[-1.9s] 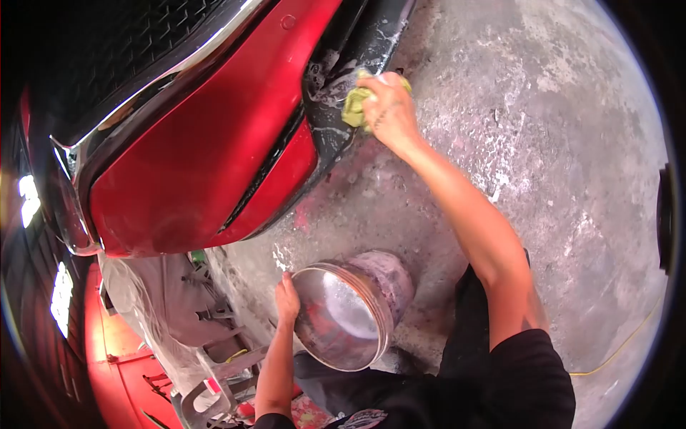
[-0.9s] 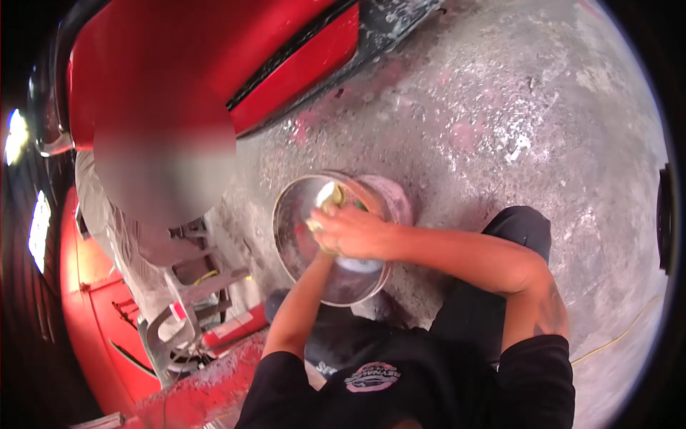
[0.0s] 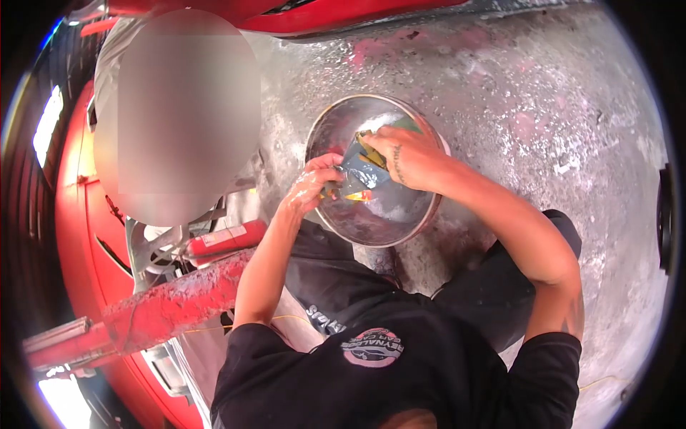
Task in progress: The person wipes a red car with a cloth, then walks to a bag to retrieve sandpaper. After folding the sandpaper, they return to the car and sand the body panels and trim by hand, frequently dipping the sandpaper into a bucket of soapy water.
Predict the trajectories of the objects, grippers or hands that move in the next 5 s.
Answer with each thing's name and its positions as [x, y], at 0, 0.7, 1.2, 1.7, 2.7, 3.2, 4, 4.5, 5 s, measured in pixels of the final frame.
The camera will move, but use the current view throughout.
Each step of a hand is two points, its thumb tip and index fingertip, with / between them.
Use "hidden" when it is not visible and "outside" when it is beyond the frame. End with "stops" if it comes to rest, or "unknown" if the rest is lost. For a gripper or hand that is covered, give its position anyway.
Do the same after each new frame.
worn grey and yellow sandpaper piece: [361, 169] [347, 163] [349, 169] [356, 160] [355, 154] [355, 166] [380, 180] hidden hidden
left hand: [343, 174]/[347, 165] [332, 170]/[337, 157] [321, 165]/[334, 157] [357, 184]/[352, 159] [339, 152]/[337, 152] [349, 186]/[343, 168] [308, 206]/[305, 182] [227, 345]/[233, 343] outside
right hand: [390, 156]/[370, 141] [379, 145]/[361, 108] [369, 163]/[346, 119] [370, 142]/[373, 135] [367, 147]/[385, 137] [373, 156]/[368, 149] [383, 167]/[380, 160] [200, 254]/[214, 208] [175, 312]/[177, 295]

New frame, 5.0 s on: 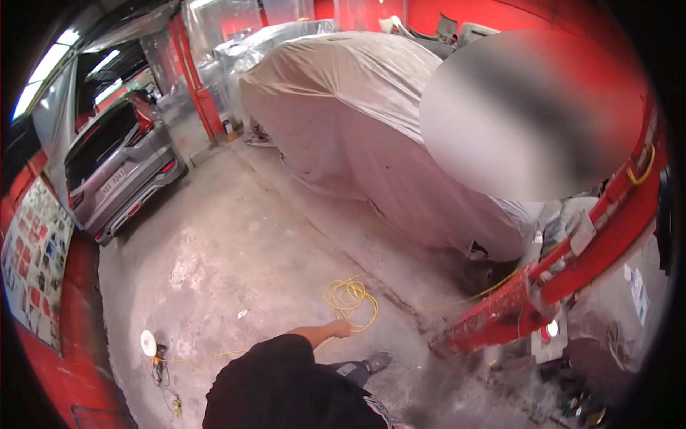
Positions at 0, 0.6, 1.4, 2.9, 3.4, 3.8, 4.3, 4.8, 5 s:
worn grey and yellow sandpaper piece: hidden [417, 375] hidden [280, 117] [262, 123] [242, 121] [193, 113] [171, 113] [174, 110]
left hand: [348, 332]/[345, 330] [283, 305]/[281, 307] [258, 255]/[258, 261] [229, 166]/[230, 168] [205, 158]/[205, 160] [188, 144]/[189, 146] [187, 146]/[188, 148] [179, 142]/[180, 143] [178, 139]/[179, 139]
right hand: [426, 428]/outside [426, 362]/[431, 364] [387, 235]/[389, 234] [283, 114]/[282, 115] [265, 119]/[266, 120] [243, 117]/[245, 118] [195, 112]/[193, 112] [173, 111]/[171, 111] [177, 109]/[175, 107]

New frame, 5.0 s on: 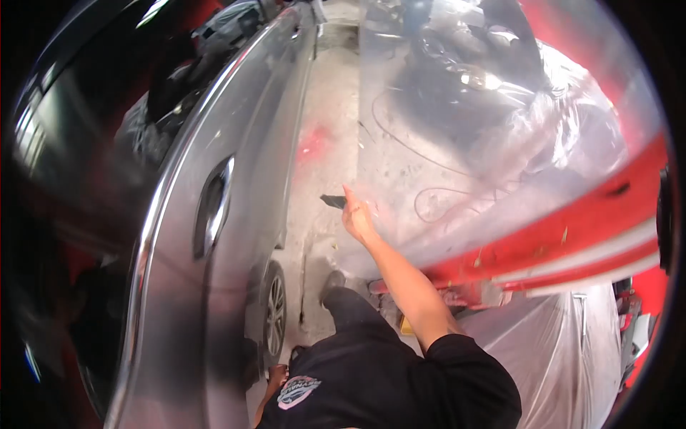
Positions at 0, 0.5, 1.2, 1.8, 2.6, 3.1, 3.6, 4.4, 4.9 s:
worn grey and yellow sandpaper piece: [333, 201] [423, 144] [425, 154] [401, 41] [382, 14] outside hidden hidden hidden
left hand: [285, 362]/[287, 362] [304, 195]/[306, 195] [332, 77]/[333, 79] [337, 56]/[337, 58] [337, 14]/[337, 15] [330, 4]/[330, 5] outside outside outside
right hand: [348, 207]/[345, 185] [432, 151]/[434, 139] [431, 149]/[431, 153] [403, 40]/[402, 41] [386, 13]/[385, 13] outside outside outside [387, 4]/[389, 5]

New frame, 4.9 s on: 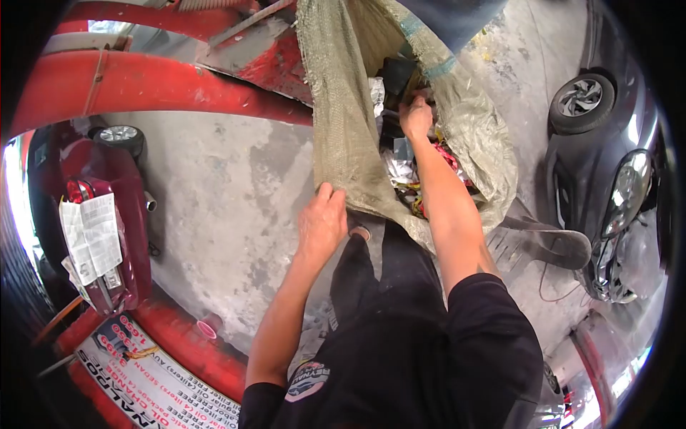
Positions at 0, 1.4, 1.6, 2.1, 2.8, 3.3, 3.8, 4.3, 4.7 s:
dark sandpaper sheet with olive backing: [400, 78] [448, 230] [458, 253] [496, 326] [514, 394] [546, 391] [564, 391] [578, 386] [580, 390]
left hand: [342, 204]/[341, 198] [438, 217]/[443, 195] [463, 246]/[464, 222] [515, 330]/[520, 312] [527, 394]/[530, 392] [557, 393]/[552, 393] [567, 393]/[567, 393] [581, 386]/[581, 386] [581, 390]/[581, 389]
right hand: [402, 101]/[414, 94] [470, 249]/[476, 232] [482, 282]/[492, 264] [507, 361]/[517, 349] [513, 418]/[517, 412] [550, 400]/[550, 397] [563, 400]/[564, 397] [577, 393]/[577, 392] [578, 394]/[577, 394]

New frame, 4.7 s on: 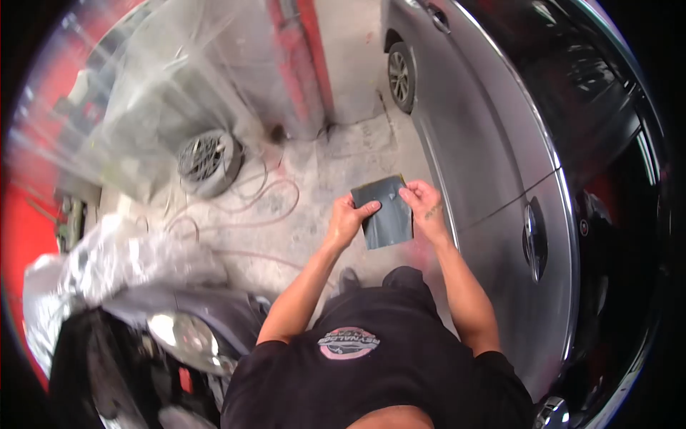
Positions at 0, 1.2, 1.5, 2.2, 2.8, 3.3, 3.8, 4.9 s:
dark sandpaper sheet with olive backing: [384, 212] [370, 10] outside outside outside outside outside outside
left hand: [377, 202]/[376, 194] outside outside outside outside outside outside outside
right hand: [399, 190]/[401, 187] [379, 4]/[380, 4] outside outside outside outside outside outside

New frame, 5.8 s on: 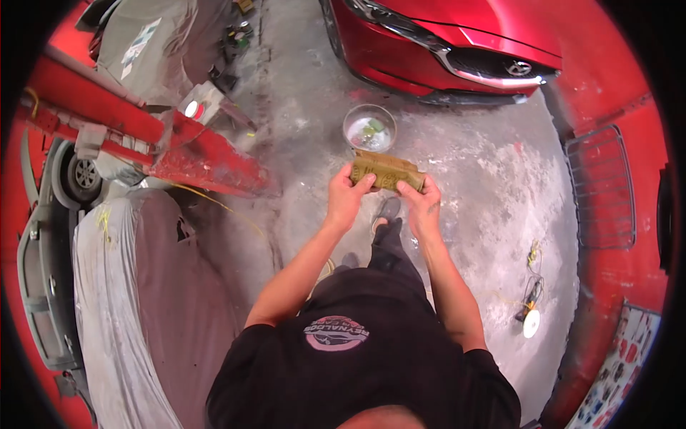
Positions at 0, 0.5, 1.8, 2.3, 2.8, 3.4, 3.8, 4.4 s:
dark sandpaper sheet with olive backing: [386, 174] [370, 93] [335, 78] [369, 110] [365, 124] [369, 124] [366, 113] [368, 114]
left hand: [371, 170]/[371, 160] [360, 90]/[359, 83] [330, 74]/[331, 73] [348, 172]/[347, 164] [355, 162]/[358, 155] [363, 110]/[365, 107] [362, 110]/[364, 106] [361, 115]/[361, 113]
right hand: [402, 179]/[405, 170] [381, 93]/[377, 93] [339, 74]/[336, 75] [370, 108]/[370, 107] [365, 128]/[365, 125] [371, 123]/[372, 123] [371, 114]/[372, 114] [375, 113]/[375, 111]

